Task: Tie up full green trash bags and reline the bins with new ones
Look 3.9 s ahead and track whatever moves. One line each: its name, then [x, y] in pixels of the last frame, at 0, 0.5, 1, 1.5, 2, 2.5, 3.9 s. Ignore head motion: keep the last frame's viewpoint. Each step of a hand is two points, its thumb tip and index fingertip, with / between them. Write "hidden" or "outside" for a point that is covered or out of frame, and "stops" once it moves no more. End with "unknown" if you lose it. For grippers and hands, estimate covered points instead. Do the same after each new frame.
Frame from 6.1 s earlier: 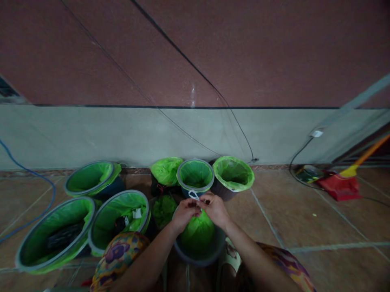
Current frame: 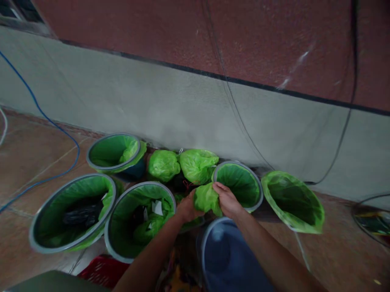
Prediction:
empty green bin liner: [207, 200] [271, 200] outside hidden hidden hidden hidden
left hand: [201, 215]/[196, 192] [255, 220]/[245, 187] outside/[269, 281] unknown

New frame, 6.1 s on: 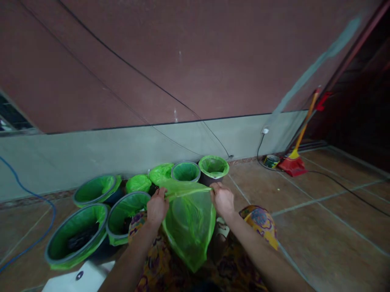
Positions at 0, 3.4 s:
empty green bin liner: [190, 221] [193, 210]

